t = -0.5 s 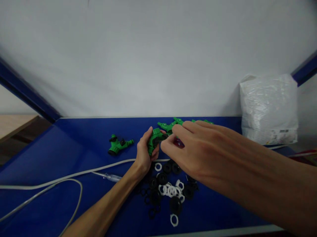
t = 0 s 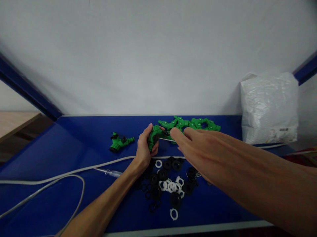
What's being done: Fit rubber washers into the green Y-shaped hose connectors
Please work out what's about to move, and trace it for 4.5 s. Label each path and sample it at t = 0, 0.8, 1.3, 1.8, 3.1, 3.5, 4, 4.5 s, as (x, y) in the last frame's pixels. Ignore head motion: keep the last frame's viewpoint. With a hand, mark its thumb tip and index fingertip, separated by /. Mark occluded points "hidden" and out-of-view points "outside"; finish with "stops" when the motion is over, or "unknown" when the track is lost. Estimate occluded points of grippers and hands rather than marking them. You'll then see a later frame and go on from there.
screwdriver with red and clear handle: (174, 140) (182, 148) (185, 144) (179, 143) (181, 146) (179, 146) (183, 147) (181, 149)
right hand: (197, 157)/(173, 147) (184, 149)/(182, 151) (189, 147)/(177, 143) (189, 150)/(179, 150) (190, 151)/(172, 144) (181, 150)/(175, 153) (176, 147)/(175, 152) (189, 153)/(173, 144)

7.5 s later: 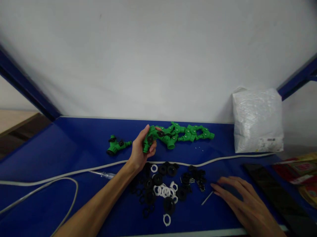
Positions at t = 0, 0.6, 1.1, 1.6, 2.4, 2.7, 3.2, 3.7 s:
green Y-shaped hose connector: (151, 138) (165, 140) (174, 139) (171, 137) (174, 144) (170, 145) (170, 147) (173, 153)
screwdriver with red and clear handle: (213, 192) (218, 187) stops
small black rubber O-ring: hidden hidden hidden (145, 166) (163, 132) (163, 133) (168, 135) (171, 138)
left hand: (150, 125)/(162, 131) (161, 129)/(170, 134) unknown
right hand: (230, 198)/(214, 190) (164, 147)/(162, 137) (174, 139)/(174, 141) (175, 142)/(172, 141) (174, 141)/(170, 139) (168, 146)/(160, 141) (172, 144)/(162, 138) (169, 143)/(162, 146)

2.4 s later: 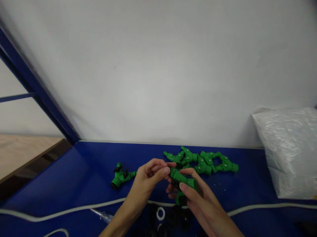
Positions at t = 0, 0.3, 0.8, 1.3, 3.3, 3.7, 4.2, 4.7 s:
green Y-shaped hose connector: (182, 184) (177, 186) (177, 190) (182, 199) hidden (178, 202) (182, 201) (183, 204)
small black rubber O-ring: (169, 168) (169, 169) (175, 172) (179, 176) (182, 183) (180, 183) (181, 183) (182, 190)
left hand: (171, 168)/(168, 170) (168, 167)/(168, 171) (176, 177)/(173, 175) (179, 179)/(179, 173) (177, 178)/(183, 186) (181, 181)/(178, 187) (181, 183)/(180, 182) (181, 192)/(183, 188)
right hand: (182, 182)/(178, 176) (174, 190)/(166, 178) (179, 187)/(169, 175) (176, 184)/(169, 186) unknown

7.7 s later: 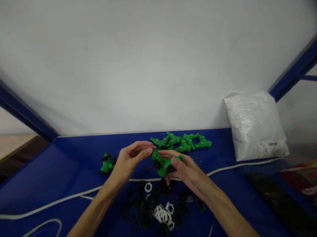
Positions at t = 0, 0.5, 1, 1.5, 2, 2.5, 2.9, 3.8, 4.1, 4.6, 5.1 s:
green Y-shaped hose connector: (164, 164) (158, 179) (162, 178) (163, 178) (165, 181) (166, 184) (166, 182) (165, 182) (165, 183) (163, 181) (166, 175)
small black rubber O-ring: (154, 147) (160, 163) (161, 161) (161, 161) (161, 161) (162, 168) (163, 167) (163, 165) (163, 166) (162, 166) (164, 158)
left hand: (153, 149)/(153, 146) (160, 162)/(161, 161) (160, 161)/(162, 158) (160, 160)/(159, 165) (161, 158)/(161, 166) (163, 162)/(163, 171) (163, 160)/(163, 169) (162, 162)/(162, 167) (162, 160)/(161, 168) (163, 158)/(161, 168) (165, 158)/(167, 162)
right hand: (168, 162)/(160, 155) (155, 168)/(150, 165) (158, 166)/(153, 170) (158, 167)/(154, 172) (160, 163)/(162, 180) (163, 171)/(171, 188) (164, 169)/(170, 187) (163, 167)/(165, 187) (164, 168)/(167, 189) (163, 167)/(164, 191) (165, 153)/(160, 162)

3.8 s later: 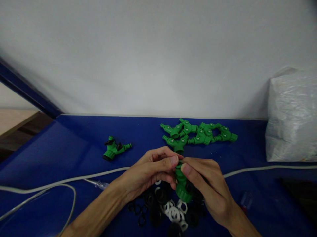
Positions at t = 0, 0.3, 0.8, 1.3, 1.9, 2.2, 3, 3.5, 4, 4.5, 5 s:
green Y-shaped hose connector: (183, 184) (184, 185) (181, 184) (182, 172) (167, 155) (174, 150) (167, 147) (152, 141) (156, 140) (152, 144) (153, 144)
small black rubber O-ring: (181, 161) (181, 162) (180, 163) (180, 151) (172, 139) hidden hidden hidden hidden hidden hidden
left hand: (181, 158)/(179, 164) (180, 156)/(178, 165) (183, 154)/(177, 164) (184, 153)/(183, 156) (167, 138)/(170, 145) (177, 156)/(173, 144) (165, 143)/(165, 133) (154, 130)/(157, 127) (165, 144)/(164, 132) (152, 129)/(162, 132) (151, 128)/(163, 132)
right hand: (181, 165)/(182, 189) (183, 166)/(186, 192) (182, 166)/(181, 195) (182, 146)/(173, 154) (167, 164)/(158, 154) (174, 154)/(168, 147) (171, 163)/(168, 156) (163, 184)/(155, 188) (162, 186)/(156, 188) (162, 185)/(157, 187) (164, 184)/(154, 187)

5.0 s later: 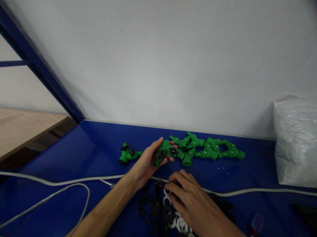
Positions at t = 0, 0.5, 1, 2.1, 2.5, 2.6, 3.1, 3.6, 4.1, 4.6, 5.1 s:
green Y-shaped hose connector: (165, 152) (166, 153) (166, 153) (177, 166) (175, 165) (176, 165) (183, 161) (181, 160) (186, 163) (184, 161) (187, 162)
white rubber washer: (166, 191) (167, 192) (173, 185) (188, 164) (184, 166) (184, 165) (184, 164) (181, 162) (182, 165) (182, 163) (190, 166)
left hand: (164, 138)/(174, 143) (164, 140)/(174, 144) (165, 139)/(175, 142) (191, 176)/(188, 159) (183, 168)/(185, 161) (181, 165)/(184, 159) (181, 164)/(186, 157) (180, 161)/(185, 157) (188, 165)/(186, 159) (186, 160)/(188, 157) (186, 171)/(195, 156)
right hand: (173, 193)/(164, 194) (174, 195)/(166, 198) (176, 189)/(164, 183) (188, 162)/(191, 163) (185, 162)/(179, 151) (185, 162)/(179, 151) (185, 164)/(184, 153) (183, 166)/(183, 152) (187, 164)/(184, 153) (186, 165)/(186, 153) (189, 163)/(189, 151)

